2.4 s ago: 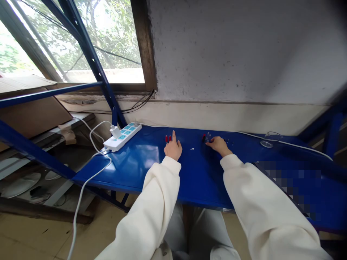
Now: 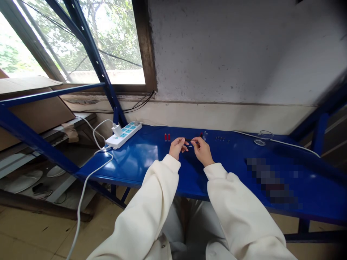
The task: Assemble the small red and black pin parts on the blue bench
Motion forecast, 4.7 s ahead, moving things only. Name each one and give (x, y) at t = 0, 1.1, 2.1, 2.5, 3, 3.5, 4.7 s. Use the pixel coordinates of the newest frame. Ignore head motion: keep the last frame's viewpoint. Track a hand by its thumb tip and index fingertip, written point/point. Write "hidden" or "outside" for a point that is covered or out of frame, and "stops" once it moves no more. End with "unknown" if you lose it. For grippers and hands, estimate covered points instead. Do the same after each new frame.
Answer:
small black pin connector: (188, 140) (187, 145) (203, 140) (201, 140) (201, 140) hidden hidden
small red pin connector: (169, 137) (169, 137) (169, 137) (169, 137) (173, 138) (176, 139) (187, 143)
stubby red and dark screwdriver: (197, 144) (193, 145) (207, 141) (208, 141) (209, 142) (201, 143) (195, 146)
left hand: (185, 138)/(186, 140) (189, 141)/(186, 143) (188, 147)/(189, 147) (186, 146)/(187, 145) (173, 140)/(168, 131) (176, 138)/(177, 138) (189, 141)/(188, 142)
right hand: (193, 142)/(192, 141) (187, 147)/(188, 147) (203, 142)/(205, 142) (204, 142)/(206, 143) (204, 143)/(208, 143) (197, 141)/(199, 145) (190, 144)/(190, 145)

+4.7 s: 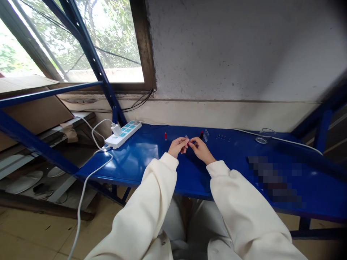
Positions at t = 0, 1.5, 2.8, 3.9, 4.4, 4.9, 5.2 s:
small red pin connector: (188, 142) (202, 140) stops
small red pin connector: (165, 136) (165, 136) (167, 136) (186, 140) (186, 140) (194, 140) (202, 141)
stubby red and dark screwdriver: (195, 144) (206, 142) hidden (196, 145) (195, 144) (208, 143) (213, 145)
left hand: (189, 140)/(188, 141) (187, 141)/(187, 141) (166, 132)/(160, 133) (186, 138)/(184, 138) (186, 138)/(184, 137) (195, 139)/(192, 139) (204, 143)/(203, 143)
right hand: (190, 143)/(190, 144) (202, 143)/(203, 144) (207, 144)/(210, 147) (192, 141)/(191, 145) (191, 143)/(189, 141) (202, 142)/(202, 143) (208, 146)/(209, 146)

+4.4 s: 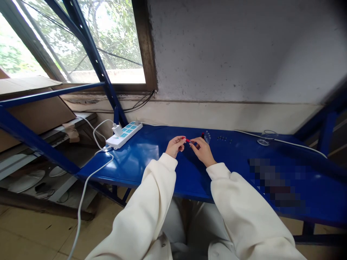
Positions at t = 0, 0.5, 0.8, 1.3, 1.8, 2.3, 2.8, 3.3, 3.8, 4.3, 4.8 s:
small red pin connector: (187, 141) (194, 142) (203, 143) (202, 146) (197, 140) (191, 133) (186, 137) (186, 138) (187, 139) (189, 142) (187, 139)
stubby red and dark screwdriver: (196, 145) (209, 144) (214, 146) (212, 147) (212, 148) (212, 143) (191, 144) stops
left hand: (186, 139)/(185, 138) (196, 140)/(193, 140) (205, 144)/(204, 145) (204, 148)/(201, 148) (204, 148)/(204, 143) (190, 134)/(190, 134) (183, 137)/(182, 137) (182, 136)/(182, 136) (185, 137)/(186, 135) (187, 139)/(188, 139) (189, 142)/(188, 143)
right hand: (191, 144)/(190, 142) (203, 143)/(203, 144) (209, 147)/(210, 147) (209, 149)/(209, 149) (208, 149)/(209, 149) (209, 142)/(209, 143) (190, 144)/(191, 144) (190, 146)/(191, 146) (191, 147)/(191, 146) (191, 145)/(191, 145) (188, 143)/(190, 145)

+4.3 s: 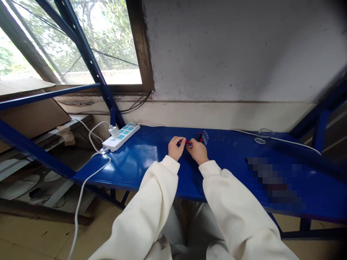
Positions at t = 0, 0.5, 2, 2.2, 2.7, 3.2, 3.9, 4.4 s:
small red pin connector: (201, 140) (201, 140) (201, 140) (201, 140) (200, 141) (199, 141) (192, 142) (192, 142)
small red pin connector: (187, 142) (185, 139) (163, 138) stops
stubby red and dark screwdriver: (190, 145) (190, 144) (215, 138) (217, 140) (209, 144) (208, 144) (207, 145) (199, 147)
left hand: (185, 139)/(186, 139) (187, 142)/(186, 143) (166, 142)/(161, 140) (173, 139)/(168, 134) (199, 147)/(203, 139) (197, 142)/(198, 143) (189, 143)/(190, 144) (188, 143)/(189, 144)
right hand: (189, 146)/(189, 145) (186, 143)/(188, 145) (212, 134)/(212, 131) (215, 141)/(217, 138) (207, 146)/(210, 144) (206, 146)/(208, 144) (206, 145)/(206, 145) (197, 148)/(198, 150)

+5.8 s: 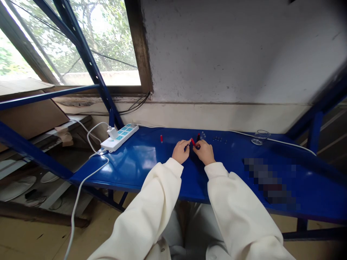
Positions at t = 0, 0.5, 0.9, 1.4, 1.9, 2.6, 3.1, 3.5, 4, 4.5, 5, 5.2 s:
small black pin connector: hidden hidden hidden hidden hidden hidden hidden hidden hidden (198, 138) (185, 141) (185, 141)
small red pin connector: (193, 142) (189, 145) (190, 145) (171, 136) (165, 139) stops
stubby red and dark screwdriver: (197, 147) (194, 147) (195, 148) (195, 147) (195, 147) (195, 146) (202, 143) (213, 140) (208, 144) (205, 143) (204, 143) (201, 144)
left hand: (188, 147)/(192, 141) (187, 143)/(188, 142) (189, 144)/(190, 143) (171, 134)/(171, 132) (165, 136)/(165, 136) (164, 136)/(165, 136) (164, 136)/(165, 136) (167, 135)/(167, 133) (193, 146)/(200, 134) (196, 141)/(198, 141) (185, 141)/(186, 140) (186, 141)/(186, 141)
right hand: (195, 146)/(196, 148) (192, 148)/(192, 149) (191, 149)/(192, 150) (192, 145)/(190, 146) (192, 145)/(190, 146) (192, 145)/(190, 146) (199, 140)/(197, 141) (210, 138)/(210, 137) (207, 144)/(207, 142) (203, 144)/(205, 143) (203, 143)/(204, 143) (200, 143)/(200, 145)

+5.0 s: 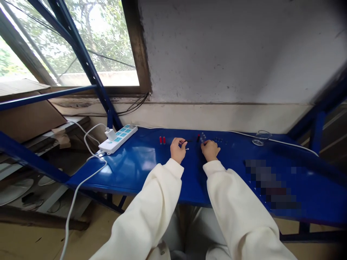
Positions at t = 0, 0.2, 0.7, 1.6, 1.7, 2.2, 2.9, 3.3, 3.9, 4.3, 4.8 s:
small black pin connector: (184, 142) (185, 142) (188, 142) (192, 142) (192, 143) (192, 144) (168, 139) stops
stubby red and dark screwdriver: (204, 144) (201, 145) (198, 146) (198, 145) (197, 145) (196, 147) (196, 146) (196, 146) (198, 145) (203, 145) (202, 146)
left hand: (185, 142)/(185, 142) (185, 142)/(185, 142) (186, 143)/(186, 142) (190, 145)/(193, 141) (190, 145)/(192, 142) (191, 145)/(192, 144) (168, 137)/(168, 136) (167, 137)/(167, 137) (167, 137)/(167, 136) (182, 135)/(185, 131) (197, 145)/(201, 137)
right hand: (203, 144)/(204, 144) (199, 144)/(200, 146) (196, 146)/(196, 148) (196, 145)/(196, 146) (195, 145)/(195, 145) (194, 146)/(193, 147) (191, 145)/(192, 142) (191, 145)/(192, 142) (195, 144)/(195, 143) (202, 146)/(201, 145) (201, 147)/(201, 145)

